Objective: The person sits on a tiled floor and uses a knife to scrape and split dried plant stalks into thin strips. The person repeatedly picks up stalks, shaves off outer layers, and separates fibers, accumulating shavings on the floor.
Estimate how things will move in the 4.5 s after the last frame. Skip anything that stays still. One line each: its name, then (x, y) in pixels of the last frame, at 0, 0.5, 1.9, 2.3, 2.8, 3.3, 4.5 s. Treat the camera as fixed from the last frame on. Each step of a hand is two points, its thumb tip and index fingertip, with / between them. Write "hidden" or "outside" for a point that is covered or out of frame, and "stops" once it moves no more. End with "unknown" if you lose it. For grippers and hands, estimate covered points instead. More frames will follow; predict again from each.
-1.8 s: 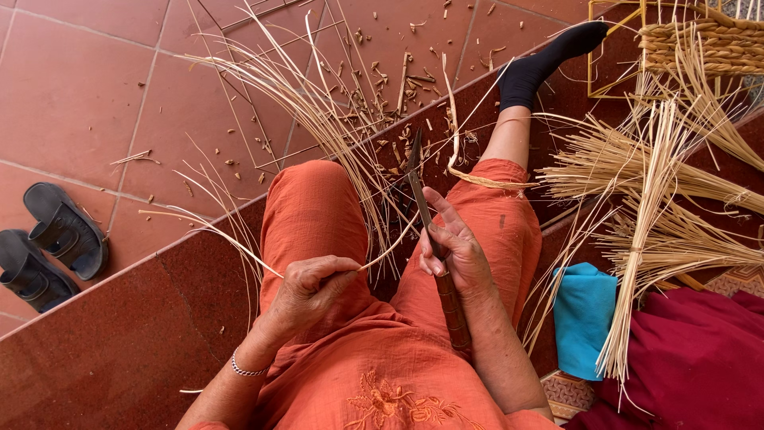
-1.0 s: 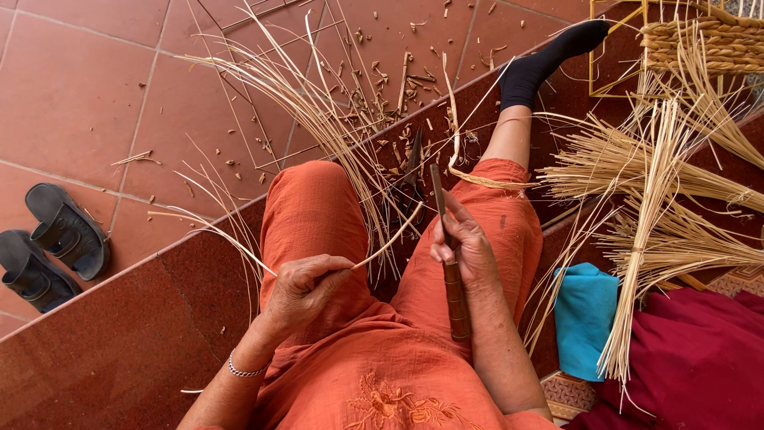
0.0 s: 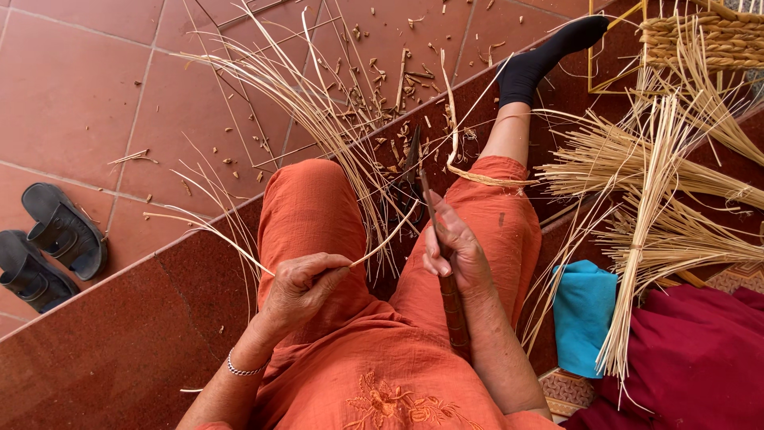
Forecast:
wooden-handled knife: (444, 262) (437, 263) (433, 265) (429, 267) (436, 262) (435, 264) (425, 278)
thin pale plant strip: (284, 277) (283, 277) (280, 282) (279, 262) (259, 154) (455, 133) (461, 188)
left hand: (345, 272)/(349, 262) (343, 272)/(348, 263) (398, 289)/(398, 278) (388, 265)/(384, 231) (360, 200)/(373, 197) (410, 230)/(416, 224) (384, 273)/(381, 271)
right hand: (443, 227)/(428, 193) (433, 229)/(422, 201) (430, 231)/(412, 207) (426, 233)/(407, 210) (428, 221)/(412, 205) (431, 232)/(416, 205) (419, 247)/(414, 245)

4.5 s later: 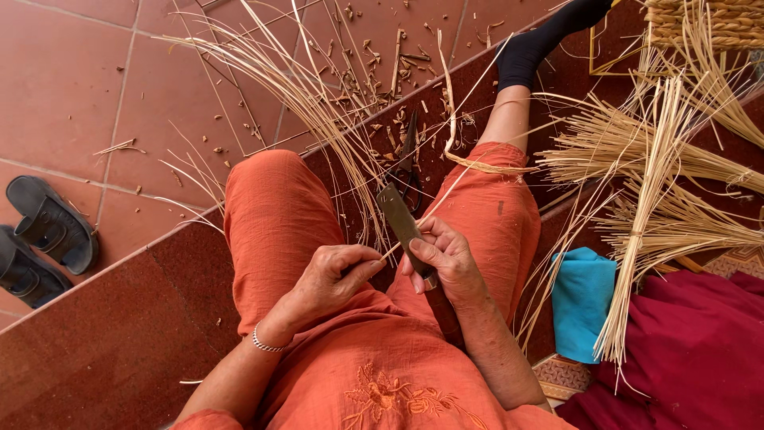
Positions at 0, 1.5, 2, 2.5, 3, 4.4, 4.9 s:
wooden-handled knife: (424, 269) (475, 234) (480, 230) (489, 227) (467, 234) (467, 231) (420, 265)
thin pale plant strip: (460, 177) (426, 223) (408, 224) (398, 227) (335, 264) (318, 271) (328, 262)
left hand: (382, 265)/(380, 263) (305, 292)/(311, 290) (275, 288)/(281, 290) (252, 292)/(258, 290) (254, 267)/(244, 242) (321, 275)/(328, 267) (362, 249)/(364, 243)
right hand: (418, 238)/(413, 236) (477, 201)/(474, 199) (480, 198)/(477, 197) (491, 193)/(488, 191) (467, 202)/(468, 203) (468, 195)/(462, 191) (415, 230)/(399, 219)

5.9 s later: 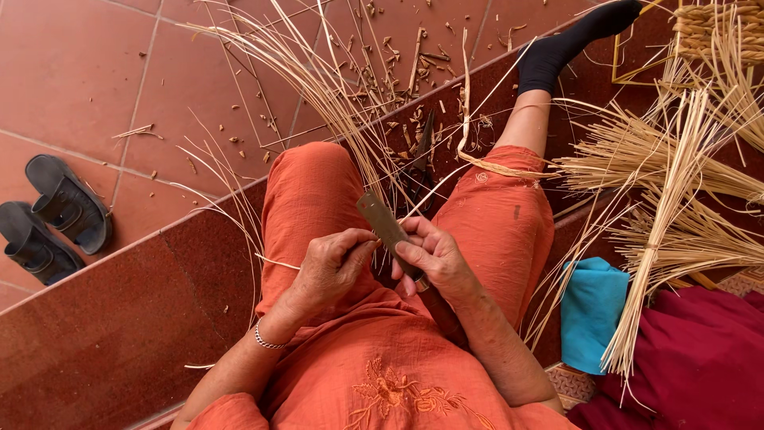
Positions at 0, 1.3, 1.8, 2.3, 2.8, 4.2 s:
wooden-handled knife: (413, 272) (434, 263) (479, 224) (516, 217) (524, 207) (495, 217)
thin pale plant strip: (384, 238) (356, 279) (265, 243) (213, 283) (274, 283) hidden
left hand: (374, 245)/(374, 236) (374, 276)/(377, 271) (280, 239)/(284, 230) (216, 223)/(215, 227) (278, 263)/(271, 256) (390, 190)/(394, 180)
right hand: (403, 243)/(393, 232) (428, 229)/(424, 223) (483, 195)/(469, 178) (521, 163)/(505, 151) (523, 155)/(510, 146) (502, 172)/(490, 153)

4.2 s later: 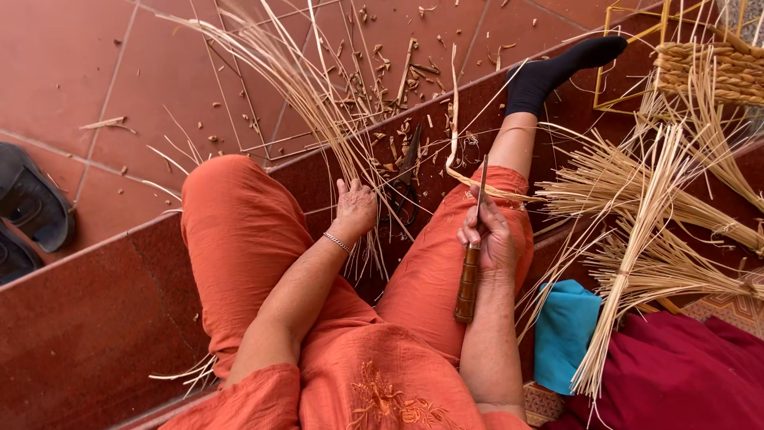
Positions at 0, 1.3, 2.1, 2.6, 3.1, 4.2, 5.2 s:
wooden-handled knife: (475, 239) (409, 293) (394, 301) (415, 282) (434, 267) (410, 283) (464, 258)
thin tan plant strip: hidden (457, 202) (433, 220) (397, 249) (405, 238) (430, 226) (413, 242)
left hand: (372, 204)/(377, 193) (360, 275)/(362, 274) (333, 300)/(339, 298) (300, 313)/(309, 309) (255, 311)/(256, 301) (323, 289)/(330, 286) (282, 303)/(288, 299)
right hand: (483, 195)/(473, 174) (401, 264)/(394, 253) (387, 272)/(380, 264) (409, 252)/(406, 247) (434, 237)/(433, 229) (407, 251)/(404, 243) (470, 228)/(470, 222)

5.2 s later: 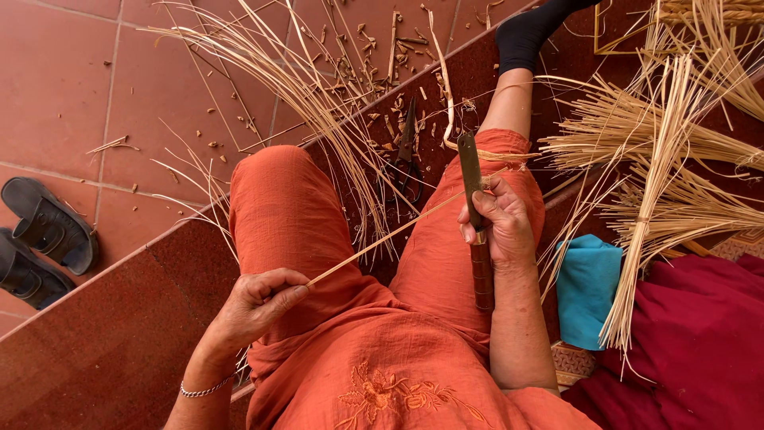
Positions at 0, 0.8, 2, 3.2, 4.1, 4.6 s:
wooden-handled knife: (477, 225) (438, 264) (413, 274) (451, 248) (431, 257) (452, 244)
thin tan plant strip: (424, 215) (458, 135) (498, 158) (419, 219) (412, 228) (372, 253)
left hand: (303, 291)/(308, 287) (357, 233)/(359, 229) (375, 256)/(377, 251) (359, 256)/(361, 245) (368, 263)/(371, 253) (326, 286)/(329, 275)
right hand: (480, 194)/(479, 187) (429, 232)/(420, 214) (398, 245)/(391, 241) (449, 214)/(444, 210) (424, 226)/(418, 221) (447, 214)/(444, 210)

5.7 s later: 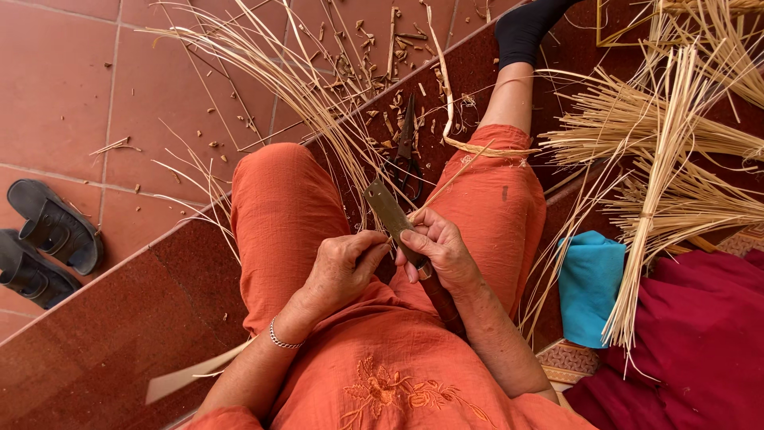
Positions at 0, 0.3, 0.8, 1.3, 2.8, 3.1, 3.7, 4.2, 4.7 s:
wooden-handled knife: (418, 262) (429, 256) (452, 241) (486, 213) (471, 212) (457, 221) (430, 230) (453, 220) (461, 217)
thin tan plant strip: (352, 269) (346, 272) (315, 286) (269, 289) (415, 131) (432, 124) (490, 137) (436, 185) (389, 217)
left hand: (387, 247)/(386, 240) (385, 252)/(384, 246) (360, 266)/(362, 260) (301, 267)/(306, 260) (393, 161)/(396, 161) (399, 169)/(404, 175) (409, 194)/(411, 202) (383, 217)/(386, 225) (355, 241)/(363, 243)
right hand: (409, 230)/(408, 227) (424, 221)/(420, 219) (447, 209)/(443, 207) (486, 175)/(481, 173) (469, 166)/(452, 148) (452, 182)/(439, 159) (420, 196)/(416, 192) (448, 181)/(444, 181) (460, 180)/(457, 179)

